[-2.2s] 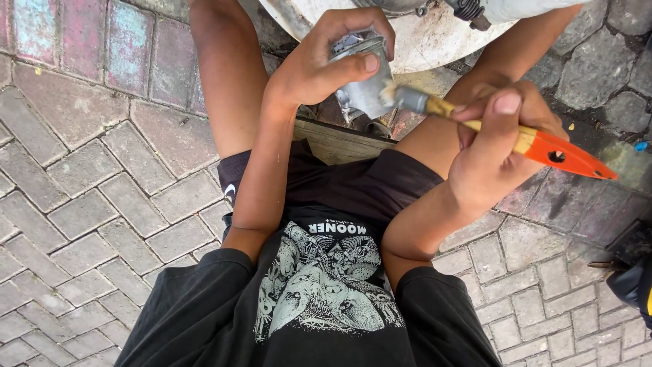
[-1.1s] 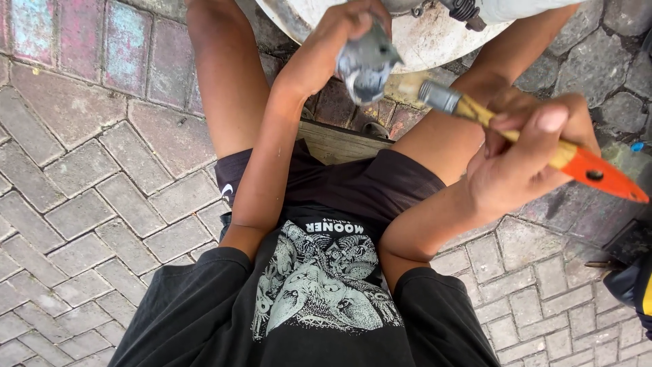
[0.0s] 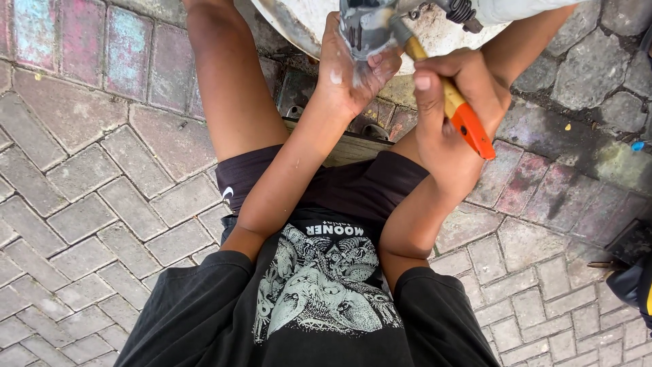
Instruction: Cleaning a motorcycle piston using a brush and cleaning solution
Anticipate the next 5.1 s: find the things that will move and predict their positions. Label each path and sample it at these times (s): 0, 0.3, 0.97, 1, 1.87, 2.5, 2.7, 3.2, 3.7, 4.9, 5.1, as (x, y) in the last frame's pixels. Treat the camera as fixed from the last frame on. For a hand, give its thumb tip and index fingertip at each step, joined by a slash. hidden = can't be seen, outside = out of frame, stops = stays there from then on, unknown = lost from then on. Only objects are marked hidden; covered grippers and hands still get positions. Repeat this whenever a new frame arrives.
metal piston: (367, 26) (366, 26) (353, 21) (355, 21) (349, 22) (339, 23) (341, 33) (334, 55) (326, 85) (330, 83) (330, 89)
paintbrush with orange-tipped wooden handle: (444, 90) (442, 86) (425, 86) (420, 93) (439, 77) (446, 93) (445, 103) (461, 114) (456, 128) (460, 108) (454, 116)
left hand: (349, 5)/(388, 22) (352, 6)/(391, 17) (324, 9)/(368, 15) (317, 10)/(368, 9) (325, 4)/(366, 19) (352, 15)/(373, 26) (352, 11)/(380, 27) (354, 11)/(391, 41) (340, 55)/(385, 66) (338, 57)/(362, 85) (338, 66)/(368, 85)
right hand: (421, 71)/(423, 74) (423, 69)/(422, 77) (405, 83)/(404, 84) (397, 85)/(398, 90) (416, 72)/(415, 70) (442, 91)/(426, 88) (441, 102)/(425, 98) (467, 112)/(440, 112) (448, 128)/(425, 119) (461, 96)/(442, 104) (461, 110)/(431, 111)

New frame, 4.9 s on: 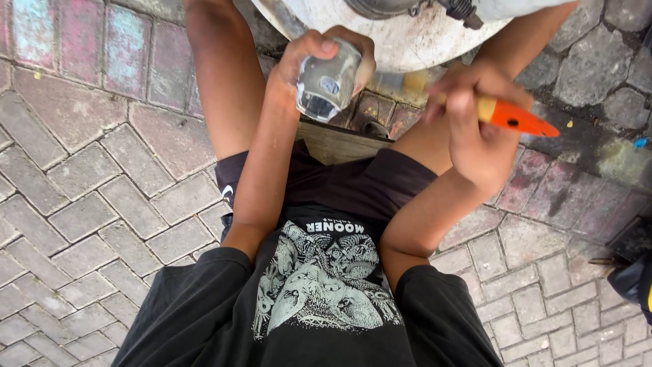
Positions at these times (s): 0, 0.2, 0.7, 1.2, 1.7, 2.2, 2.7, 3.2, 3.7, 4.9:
metal piston: (328, 80) (328, 86) (342, 97) (359, 79) (362, 20) (348, 8) (357, 21) (360, 15) (348, 9) (379, 55)
paintbrush with orange-tipped wooden handle: (461, 103) (454, 112) (458, 96) (463, 101) (449, 87) (424, 76) (429, 59) (466, 63) (424, 76) (433, 93)
left hand: (335, 53)/(360, 81) (336, 62)/(367, 82) (362, 68)/(369, 83) (376, 41)/(350, 65) outside/(348, 15) outside/(316, 14) (323, 4)/outside (319, 7)/outside outside (368, 7)/(382, 39)
right hand: (461, 91)/(441, 99) (460, 106)/(430, 107) (463, 92)/(434, 93) (481, 86)/(442, 90) (454, 73)/(426, 80) (416, 78)/(403, 74) (430, 69)/(413, 51) (470, 66)/(452, 54) (417, 72)/(404, 65) (418, 66)/(402, 83)

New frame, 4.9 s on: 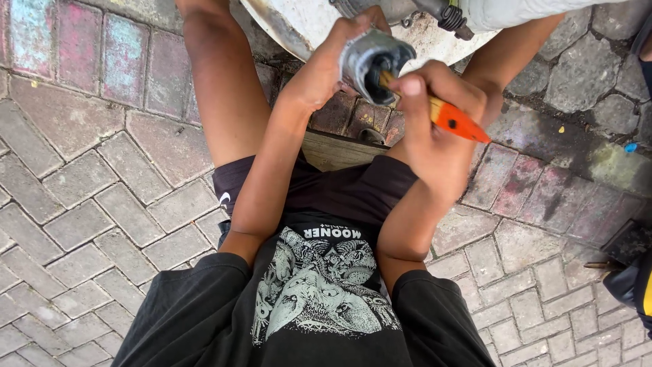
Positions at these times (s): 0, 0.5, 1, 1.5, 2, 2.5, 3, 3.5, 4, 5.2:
metal piston: (374, 64) (345, 18) (358, 21) (358, 31) (358, 40) (360, 75) (350, 30) (344, 33) (336, 63) (377, 64)
paintbrush with orange-tipped wooden handle: (426, 102) (442, 103) (407, 94) (429, 99) (461, 118) (411, 117) (442, 90) (463, 86) (469, 96) (431, 91)
left hand: (363, 19)/(377, 49) outside/(360, 26) outside/(370, 29) (347, 1)/(383, 30) (353, 15)/(391, 44) (357, 30)/(381, 58) (352, 6)/(379, 30) (353, 22)/(394, 30) (344, 15)/(419, 16) (367, 18)/(387, 36)
right hand: (411, 76)/(396, 92) (465, 97)/(434, 98) (387, 85)/(379, 81) (429, 96)/(413, 86) (481, 111)/(449, 113) (395, 99)/(385, 105) (451, 85)/(428, 82) (473, 74)/(451, 74) (478, 78)/(454, 83) (421, 67)/(412, 79)

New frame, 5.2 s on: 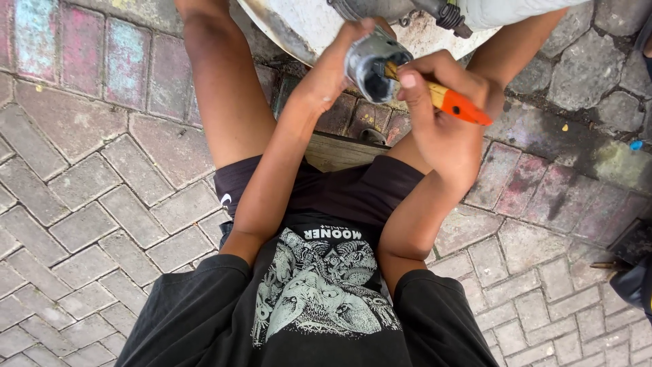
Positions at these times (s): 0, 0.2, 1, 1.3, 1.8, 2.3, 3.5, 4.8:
metal piston: (375, 64) (383, 54) (398, 66) (390, 80) (388, 80) (343, 28) (335, 31) (340, 18)
paintbrush with orange-tipped wooden handle: (428, 91) (428, 83) (468, 73) (465, 78) (444, 90) (449, 84) (406, 72) (429, 66)
left hand: (364, 19)/(385, 36) (375, 23)/(390, 22) (398, 55)/(382, 21) (407, 116)/(390, 69) (401, 114)/(414, 68) outside/(365, 0) outside outside
right hand: (418, 67)/(409, 79) (409, 59)/(409, 71) (463, 49)/(448, 54) (459, 52)/(443, 60) (431, 67)/(415, 71) (458, 72)/(434, 70) (389, 71)/(380, 66) (421, 76)/(408, 62)

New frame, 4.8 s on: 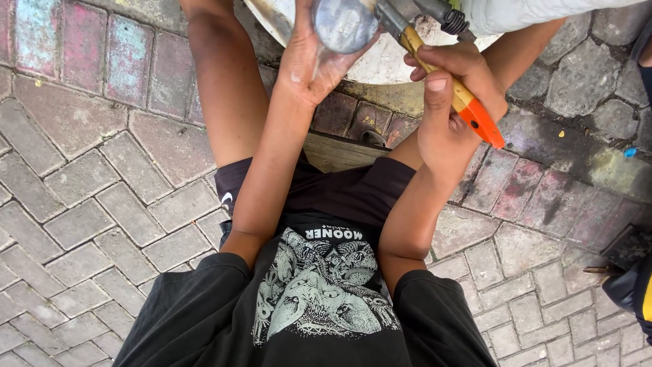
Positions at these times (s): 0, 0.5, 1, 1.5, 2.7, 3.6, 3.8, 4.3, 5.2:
metal piston: (345, 21) (350, 26) (359, 25) (366, 27) (364, 22) (365, 24) (365, 25) (373, 28) (380, 37)
paintbrush with orange-tipped wooden handle: (436, 69) (438, 70) (437, 63) (437, 60) (450, 81) (448, 83) (450, 83) (440, 89) (443, 87)
left hand: outside outside outside outside outside outside (346, 0)/outside (351, 3)/outside (363, 5)/(389, 8)
right hand: (429, 79)/(414, 66) (435, 78)/(418, 65) (431, 80)/(414, 61) (431, 78)/(416, 52) (452, 74)/(429, 70) (458, 67)/(438, 74) (457, 68)/(435, 73) (455, 69)/(423, 69) (463, 75)/(429, 71)

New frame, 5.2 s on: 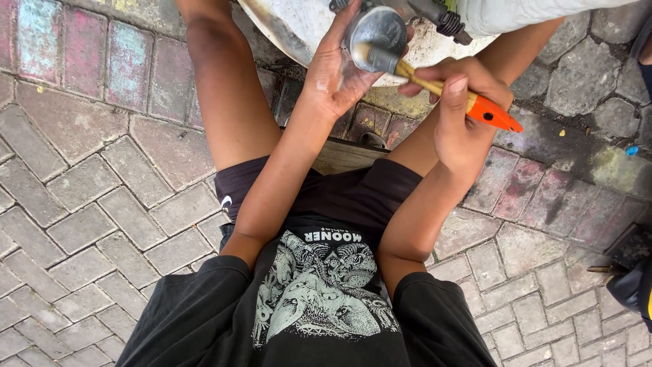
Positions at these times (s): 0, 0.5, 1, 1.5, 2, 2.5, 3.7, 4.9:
metal piston: (376, 38) (374, 46) (373, 43) (356, 38) (350, 35) (346, 37) (346, 31) (340, 30)
paintbrush with orange-tipped wooden handle: (438, 88) (430, 75) (436, 106) (442, 93) (445, 97) (440, 93) (430, 99) (419, 87)
left hand: (357, 6)/(384, 8) (361, 13)/(381, 7) (360, 6)/(380, 7) (345, 4)/outside (340, 7)/outside (338, 4)/(362, 5) (346, 13)/(361, 4) (317, 0)/(359, 5)
right hand: (456, 76)/(424, 72) (423, 80)/(415, 76) (437, 79)/(415, 95) (435, 74)/(416, 89) (454, 71)/(422, 89) (449, 72)/(422, 88) (415, 83)/(419, 86) (405, 81)/(410, 81)

